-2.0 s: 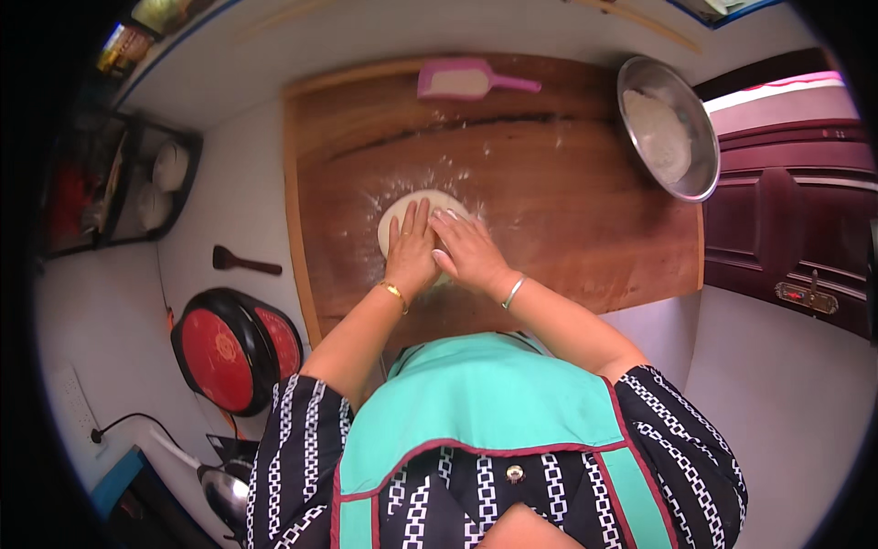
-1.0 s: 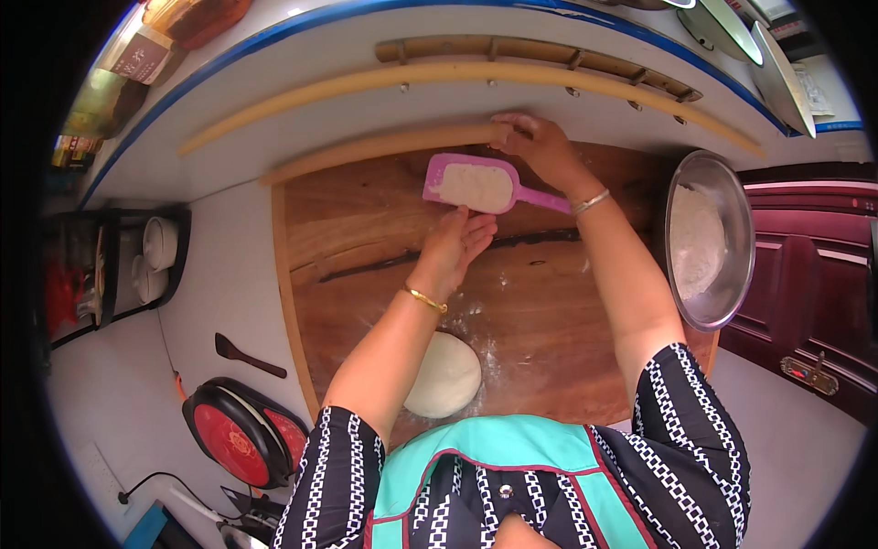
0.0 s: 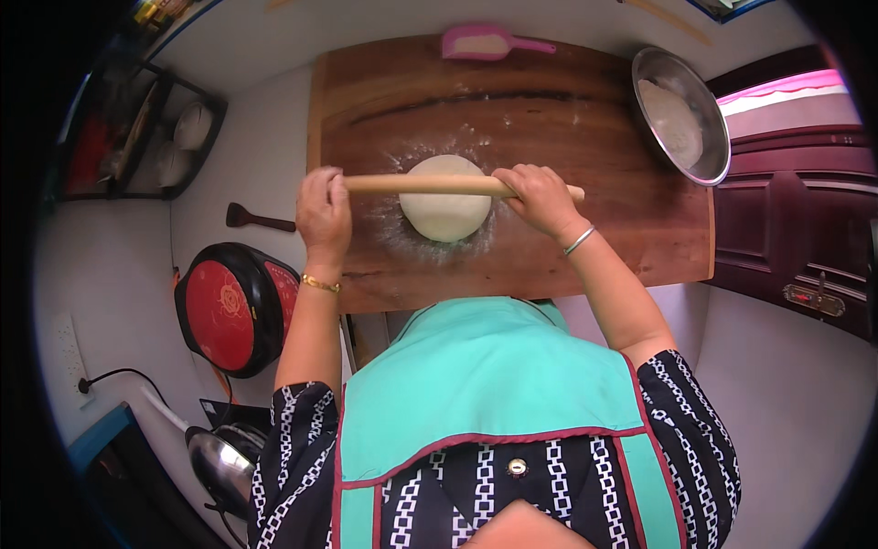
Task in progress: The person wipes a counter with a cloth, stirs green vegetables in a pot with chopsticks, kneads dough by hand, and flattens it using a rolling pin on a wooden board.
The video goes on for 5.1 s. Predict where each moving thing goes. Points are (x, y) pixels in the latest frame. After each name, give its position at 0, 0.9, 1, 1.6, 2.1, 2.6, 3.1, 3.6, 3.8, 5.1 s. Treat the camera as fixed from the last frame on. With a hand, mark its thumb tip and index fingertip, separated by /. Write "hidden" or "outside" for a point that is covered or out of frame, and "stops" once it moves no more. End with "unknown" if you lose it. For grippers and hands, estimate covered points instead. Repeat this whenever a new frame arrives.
round white dough: (444, 199) (437, 187) (436, 181) (445, 175) (438, 221) (438, 207) (436, 195) (446, 212) (445, 217) (447, 191)
wooden rolling pin: (444, 184) (435, 184) (433, 166) (527, 134) (443, 198) (437, 181) (434, 155) (489, 164) (454, 189) (516, 157)
left hand: (352, 177)/(350, 180) (372, 172)/(361, 150) (367, 152)/(356, 132) (426, 161)/(411, 154) (364, 196)/(360, 188) (370, 149)/(356, 130) (359, 124)/(347, 114) (404, 205)/(392, 193) (382, 179)/(376, 163) (425, 176)/(410, 162)
right hand: (504, 195)/(498, 179) (485, 163)/(488, 145) (477, 139)/(481, 126) (583, 185)/(572, 214) (504, 189)/(512, 194) (488, 142)/(490, 124) (474, 119)/(482, 125) (563, 187)/(566, 205) (518, 191)/(527, 196) (585, 185)/(581, 208)

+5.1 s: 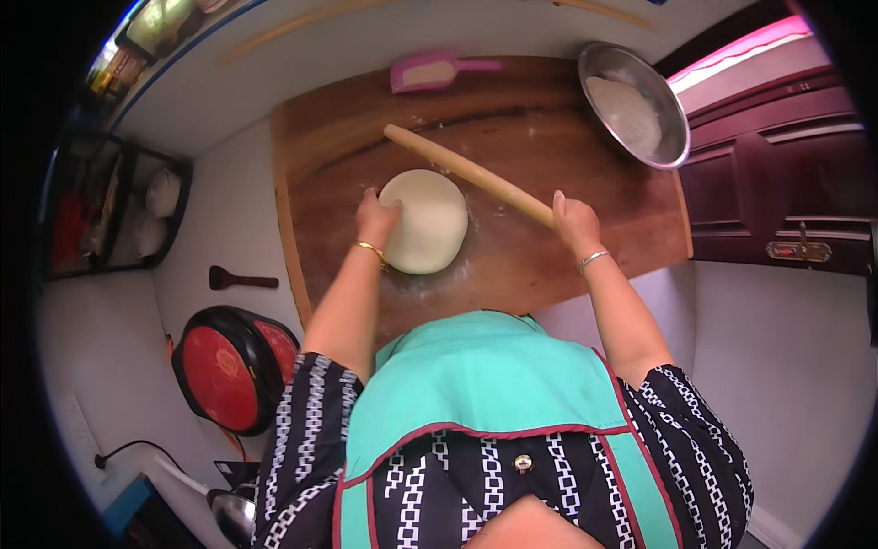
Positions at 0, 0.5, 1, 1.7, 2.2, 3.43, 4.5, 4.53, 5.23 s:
round white dough: (421, 221) (432, 245) (430, 237) (440, 240) (438, 248) (428, 242) (414, 224) (415, 225) (420, 249)
wooden rolling pin: (483, 177) (434, 230) (429, 220) (479, 188) (434, 221) (446, 225) (409, 194) (419, 197) (425, 239)
left hand: (397, 209)/(381, 197) (369, 228)/(358, 209) (367, 195)/(356, 171) (387, 218)/(377, 202) (379, 203)/(372, 184) (377, 208)/(368, 202) (339, 183)/(326, 174) (350, 187)/(337, 177) (351, 243)/(339, 228)
right hand: (554, 192)/(554, 215) (484, 205)/(487, 195) (473, 188)/(476, 176) (537, 195)/(542, 216) (485, 202)/(488, 182) (491, 209)/(503, 216) (445, 162)/(460, 173) (457, 171)/(473, 184) (476, 207)/(477, 203)

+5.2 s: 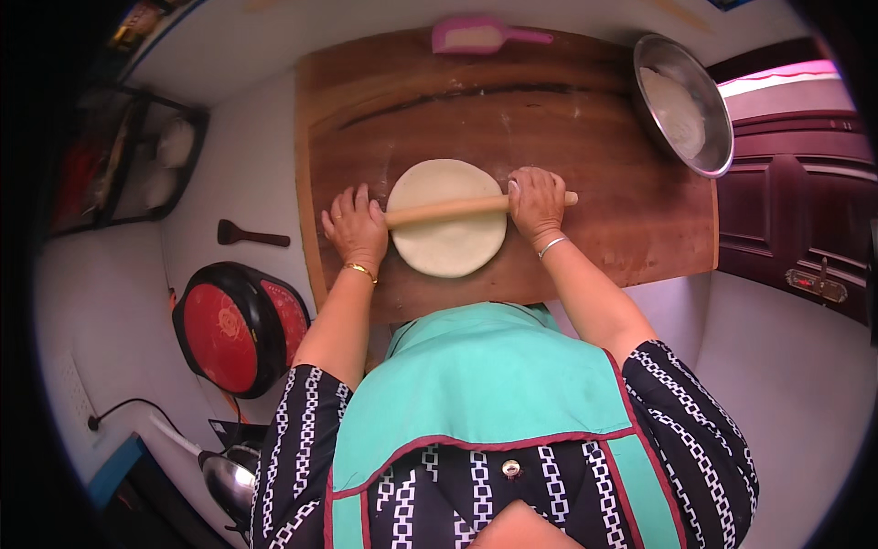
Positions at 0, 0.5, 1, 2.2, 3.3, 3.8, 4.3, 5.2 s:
round white dough: (446, 218) (445, 204) (445, 188) (445, 199) (465, 193) (467, 185) (462, 162) (469, 177)
wooden rolling pin: (453, 209) (450, 202) (450, 187) (530, 134) (487, 180) (467, 175) (459, 120) (476, 212)
left hand: (373, 204)/(361, 187) (374, 207)/(364, 181) (378, 212)/(364, 187) (406, 186)/(383, 167) (398, 217)/(382, 203) (399, 152)/(393, 134) (384, 83)/(377, 70) (399, 208)/(395, 179)
right hand: (511, 182)/(512, 178) (502, 202)/(504, 182) (512, 193)/(512, 165) (592, 211)/(599, 197) (558, 212)/(557, 194) (530, 154)/(537, 133) (525, 88)/(526, 80) (536, 210)/(539, 181)

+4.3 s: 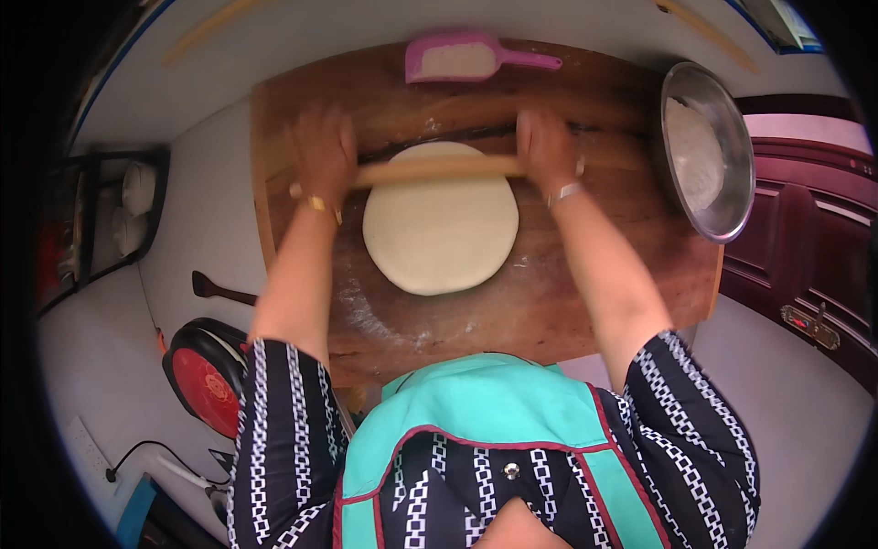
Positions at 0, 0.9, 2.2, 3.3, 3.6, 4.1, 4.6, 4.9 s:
round white dough: (440, 220) (447, 242) (380, 181) (403, 301) (395, 274) (387, 261) (389, 238) (412, 259)
wooden rolling pin: (438, 167) (454, 280) (498, 157) (398, 283) (392, 261) (390, 253) (431, 198) (464, 226)
left hand: (348, 124)/(339, 107) (371, 275)/(364, 245) (338, 198)/(341, 194) (322, 284)/(316, 278) (315, 264)/(301, 249) (314, 273)/(301, 252) (332, 241)/(310, 226) (381, 296)/(360, 285)
right hand: (519, 125)/(521, 112) (522, 272)/(527, 243) (559, 251)/(568, 229) (474, 235)/(477, 212) (468, 223)/(468, 200) (466, 242)/(466, 215) (516, 204)/(524, 220) (554, 254)/(557, 263)

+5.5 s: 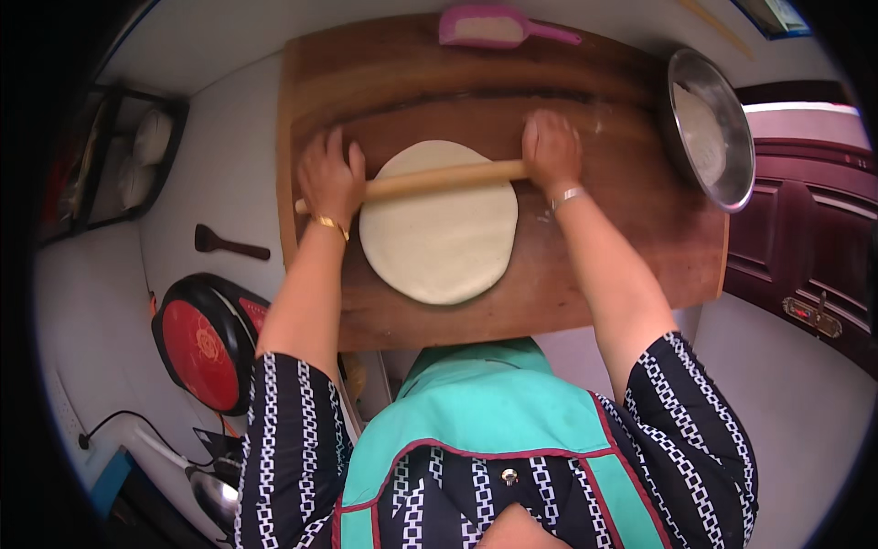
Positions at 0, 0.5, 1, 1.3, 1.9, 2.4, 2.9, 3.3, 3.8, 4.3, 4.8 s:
round white dough: (439, 222) (437, 208) (450, 214) (446, 237) (448, 207) (444, 179) (454, 183) (457, 231) (459, 198) (461, 178) (463, 176)
wooden rolling pin: (436, 178) (426, 141) (520, 176) (451, 236) (450, 192) (444, 124) (546, 166) (461, 225) (460, 171) (461, 153) (532, 150)
left hand: (349, 144)/(337, 127) (321, 125)/(313, 115) (389, 240)/(379, 229) (362, 231)/(352, 215) (362, 182)/(357, 160) (335, 104)/(331, 91) (402, 193)/(398, 191) (366, 221)/(358, 205) (362, 155)/(354, 134) (362, 133)/(354, 115) (422, 138)/(402, 120)
right hand: (528, 128)/(529, 123) (487, 98)/(495, 111) (599, 226)/(595, 236) (540, 228)/(545, 219) (537, 184)/(539, 173) (523, 93)/(528, 99) (617, 231)/(608, 245) (551, 223)/(555, 215) (546, 149)/(549, 141) (540, 141)/(543, 136) (618, 198)/(611, 218)

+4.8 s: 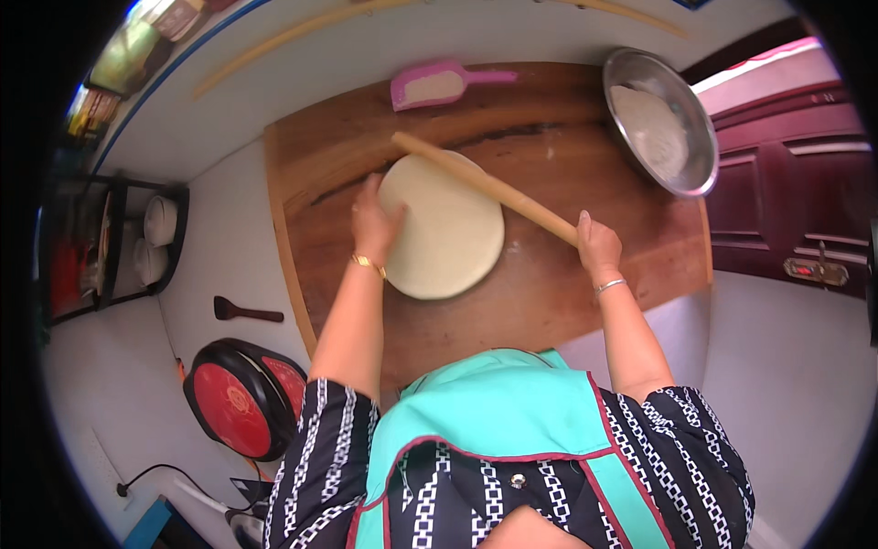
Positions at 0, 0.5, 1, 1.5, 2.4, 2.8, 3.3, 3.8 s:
round white dough: (438, 225) (435, 282) (433, 258) (430, 244) (450, 278) (445, 263) (443, 232) (445, 248)
wooden rolling pin: (495, 188) (435, 274) (431, 244) (427, 225) (465, 236) (449, 227) (442, 173) (447, 237)
left hand: (395, 199)/(374, 185) (354, 278)/(346, 267) (349, 237)/(342, 223) (345, 230)/(338, 216) (374, 279)/(361, 264) (369, 199)/(362, 189) (353, 138)/(347, 125) (361, 211)/(346, 191)
right hand: (582, 215)/(581, 234) (521, 255)/(524, 248) (510, 219)/(509, 205) (501, 204)/(501, 190) (554, 248)/(557, 254) (532, 198)/(532, 185) (520, 135)/(523, 123) (521, 207)/(525, 181)

